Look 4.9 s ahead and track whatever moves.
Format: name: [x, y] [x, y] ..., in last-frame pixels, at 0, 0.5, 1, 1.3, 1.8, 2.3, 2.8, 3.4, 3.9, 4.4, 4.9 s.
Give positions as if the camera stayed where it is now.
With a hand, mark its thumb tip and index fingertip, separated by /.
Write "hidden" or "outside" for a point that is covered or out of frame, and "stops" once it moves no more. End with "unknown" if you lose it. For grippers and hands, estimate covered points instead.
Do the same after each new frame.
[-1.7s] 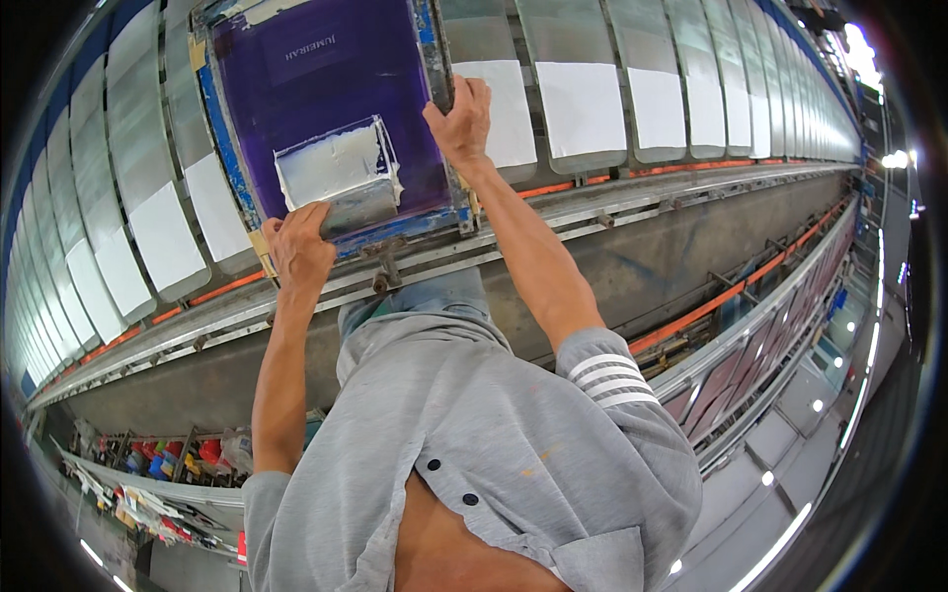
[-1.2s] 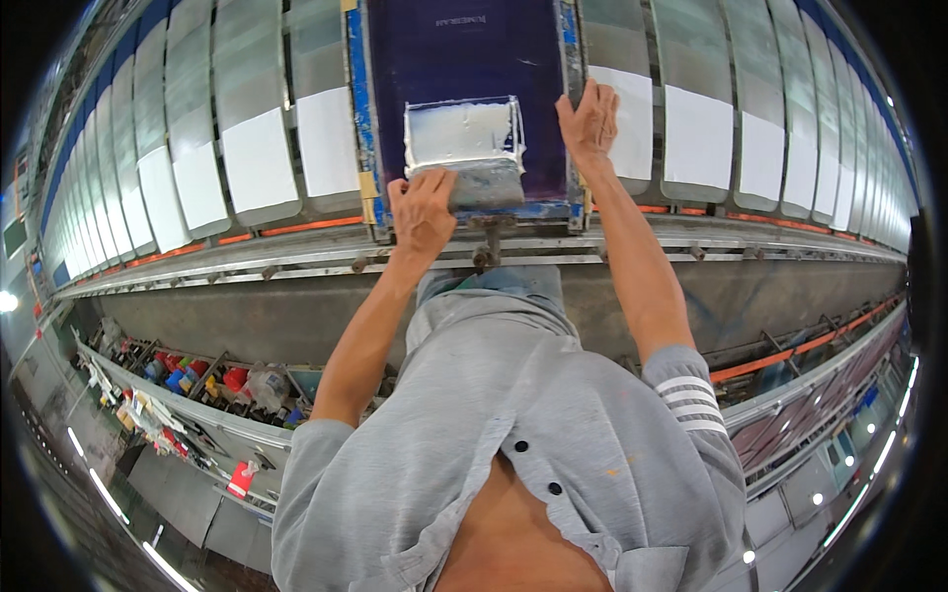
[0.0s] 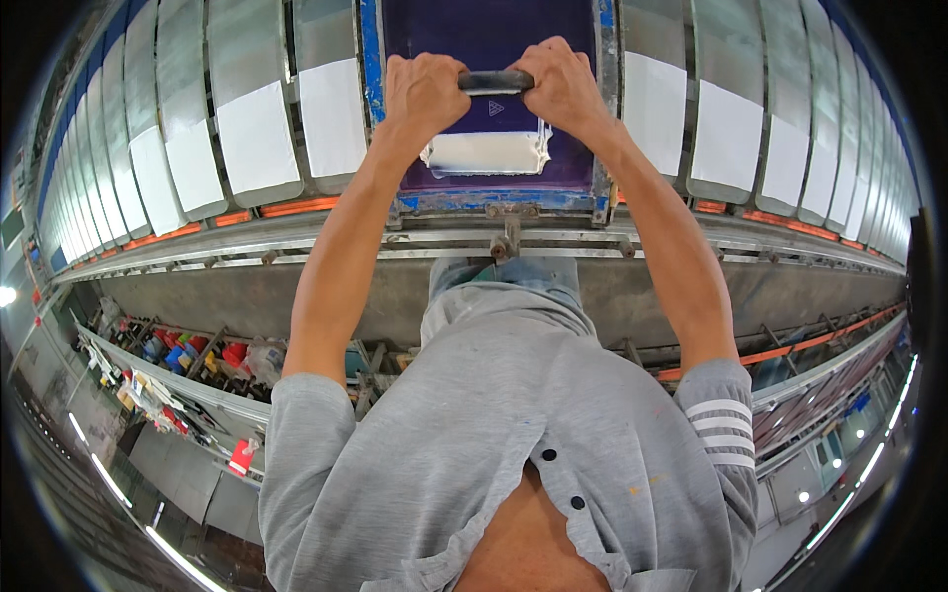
purple printing screen with blue-taped frame: [490, 62] [490, 62] [490, 62] [491, 63] [468, 63] [350, 83] stops
gray squeegee with white ink: [490, 83] [490, 93] [492, 172] [489, 86] [477, 170] [372, 171] [368, 177] [369, 159] [362, 114] [364, 97] [368, 167]
left hand: [450, 99]/[464, 88] [456, 107]/[467, 97] [456, 181]/[472, 158] [446, 101]/[460, 85] [439, 189]/[453, 157] [344, 186]/[354, 166] [350, 184]/[354, 177] [341, 166]/[354, 144] [331, 132]/[347, 116] [332, 117]/[348, 104] [342, 180]/[354, 158]
right hand: [531, 93]/[516, 85] [530, 98]/[515, 88] [584, 82]/[620, 65] [597, 85]/[621, 73] [592, 77]/[612, 63] [489, 76]/[512, 62] [473, 72]/[506, 52] [398, 152]/[387, 144] [395, 119]/[379, 108] [394, 101]/[379, 97] [432, 95]/[460, 66]

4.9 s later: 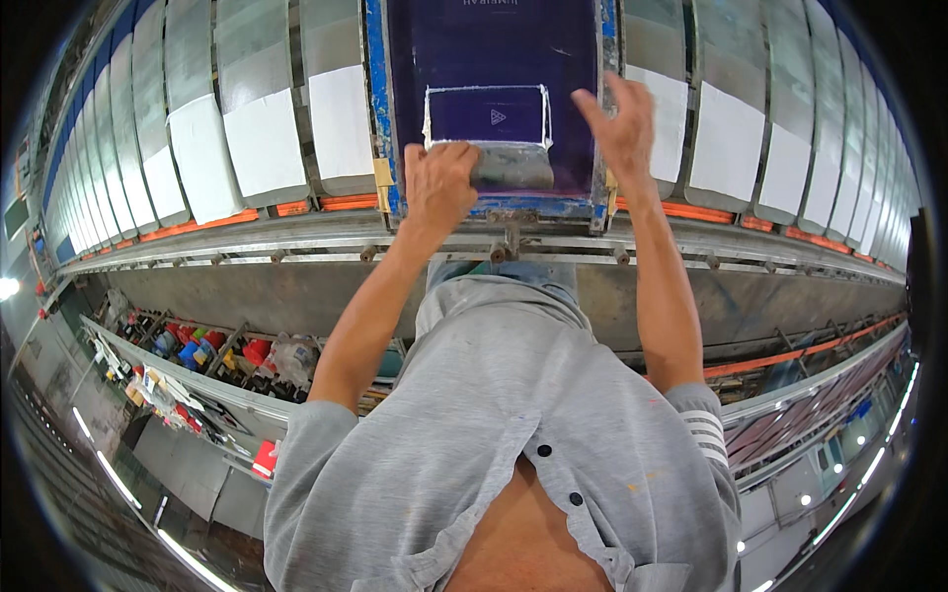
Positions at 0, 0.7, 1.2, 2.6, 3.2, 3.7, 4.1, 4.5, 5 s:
purple printing screen with blue-taped frame: [492, 74] [496, 71] [378, 81] [362, 88] [362, 88] [362, 88] [362, 88] [366, 85] [305, 96]
gray squeegee with white ink: [495, 166] [492, 169] [384, 173] [370, 173] [369, 137] [371, 160] [377, 177] [365, 122] [325, 183]
left hand: [463, 175]/[479, 154] [458, 186]/[476, 155] [356, 189]/[368, 164] [346, 192]/[357, 166] [342, 145]/[356, 131] [346, 164]/[358, 147] [346, 187]/[357, 171] [330, 137]/[346, 118] [303, 201]/[309, 178]
right hand: [572, 105]/[597, 82] [603, 90]/[626, 79] [498, 83]/[528, 65] [398, 184]/[386, 168] [398, 134]/[383, 122] [395, 161]/[385, 143] [479, 87]/[519, 66] [482, 85]/[509, 67] [431, 80]/[459, 59]

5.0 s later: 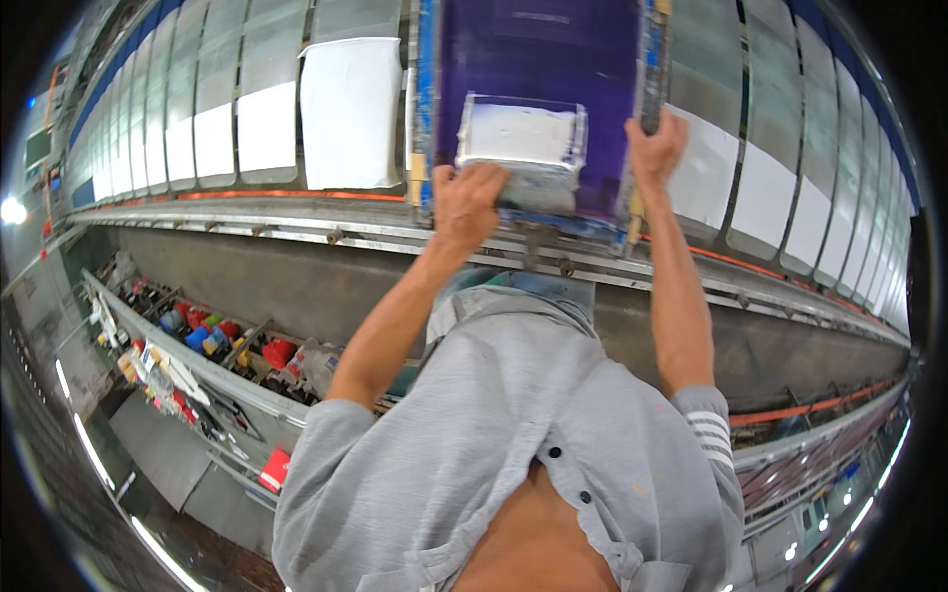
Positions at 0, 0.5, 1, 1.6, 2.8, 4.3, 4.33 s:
purple printing screen with blue-taped frame: [533, 89] [469, 87] [466, 88] [466, 88] [466, 88] [246, 106] [227, 114]
gray squeegee with white ink: [520, 185] [460, 172] [460, 168] [454, 174] [460, 172] [123, 227] [111, 235]
left hand: [483, 197]/[505, 174] [419, 181]/[439, 160] [423, 167]/[435, 157] [424, 193]/[442, 165] [432, 172]/[445, 160] [97, 253]/[113, 228] [88, 264]/[101, 237]
right hand: [632, 121]/[657, 112] [570, 112]/[597, 102] [514, 105]/[545, 87] [487, 192]/[473, 170] [487, 181]/[483, 154] [375, 169]/[402, 130] [352, 184]/[376, 146]

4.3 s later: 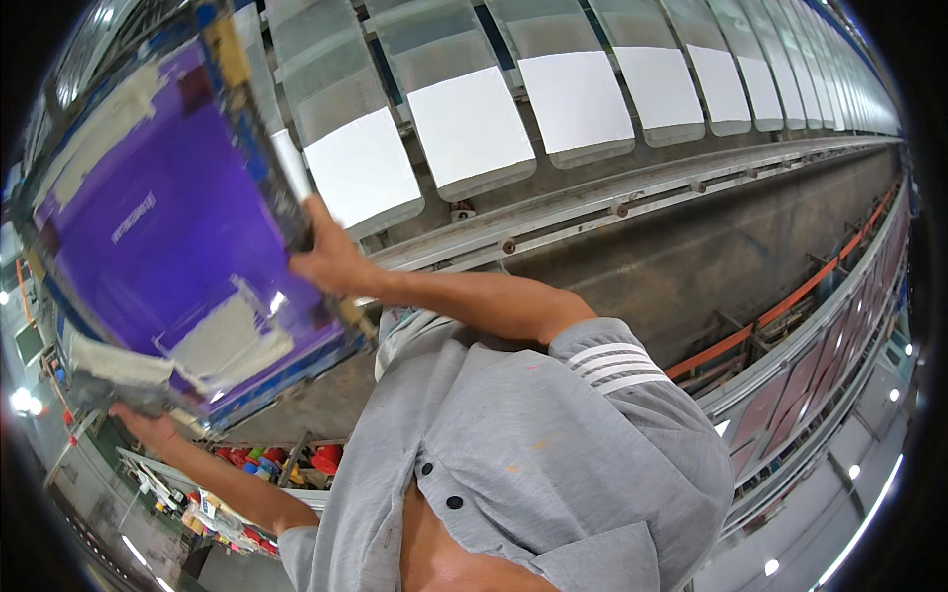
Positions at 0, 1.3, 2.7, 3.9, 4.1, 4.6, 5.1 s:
purple printing screen with blue-taped frame: [178, 249] [240, 385] [287, 161] [279, 178] [291, 176] stops
gray squeegee with white ink: [123, 380] [190, 444] [235, 225] [247, 239] [290, 236] [319, 242] [328, 232]
left hand: [110, 407]/[115, 386] [194, 470]/[187, 452] [226, 238]/[244, 229] [249, 251]/[254, 248] [273, 258]/[274, 242] [293, 257]/[306, 239] [304, 243]/[313, 229]
right hand: [281, 259]/[291, 224] [185, 356]/[174, 318] [400, 137]/[424, 128] [375, 156]/[398, 134] [361, 139]/[392, 111] [365, 132]/[382, 106] [363, 134]/[380, 107]

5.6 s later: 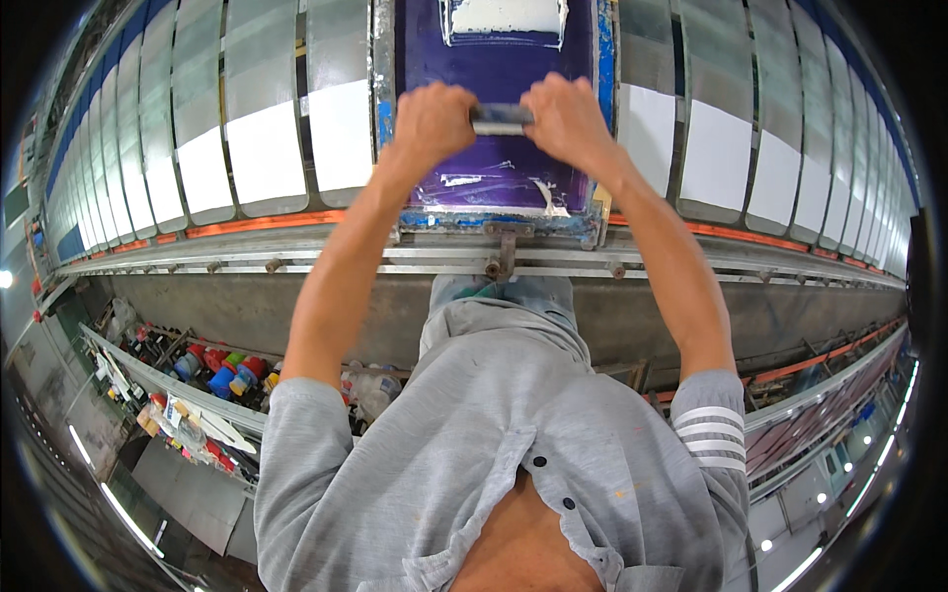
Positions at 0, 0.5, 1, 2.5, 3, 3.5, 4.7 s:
purple printing screen with blue-taped frame: [496, 83] [496, 83] [496, 83] [483, 82] [363, 92] [377, 99] [366, 100]
gray squeegee with white ink: [498, 118] [492, 224] [490, 163] [483, 201] [374, 196] [375, 199] [365, 114]
left hand: [460, 118]/[472, 109] [456, 229]/[476, 210] [453, 160]/[469, 152] [444, 211]/[461, 185] [339, 205]/[353, 184] [350, 206]/[356, 194] [333, 122]/[342, 120]
right hand: [529, 125]/[533, 114] [525, 234]/[518, 224] [528, 167]/[514, 151] [596, 91]/[623, 71] [479, 88]/[514, 65] [487, 89]/[517, 70] [399, 117]/[387, 107]

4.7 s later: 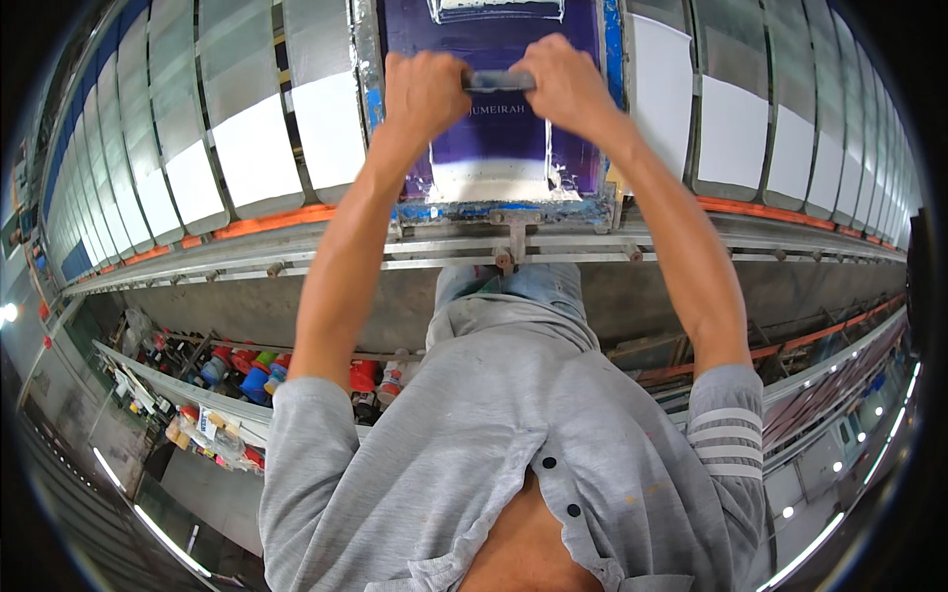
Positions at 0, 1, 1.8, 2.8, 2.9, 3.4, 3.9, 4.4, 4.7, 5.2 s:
purple printing screen with blue-taped frame: [495, 65] [495, 65] [447, 52] [337, 89] [337, 89] [337, 89] [337, 89] [337, 89] [337, 89] [355, 83]
gray squeegee with white ink: [495, 81] [497, 154] [461, 178] [373, 180] [364, 145] [375, 217] [373, 151] [369, 188] [375, 178] [370, 116]
left hand: [452, 87]/[463, 86] [464, 166]/[466, 146] [418, 187]/[434, 161] [343, 188]/[356, 175] [331, 149]/[345, 133] [349, 231]/[358, 204] [339, 153]/[353, 140] [337, 187]/[351, 177] [341, 188]/[348, 178] [329, 136]/[345, 111]
right hand: [538, 90]/[520, 77] [593, 77]/[634, 59] [572, 62]/[599, 43] [434, 72]/[466, 41] [373, 113]/[388, 74] [404, 221]/[397, 208] [410, 145]/[398, 137] [402, 186]/[389, 168] [458, 86]/[500, 60] [488, 78]/[514, 63]

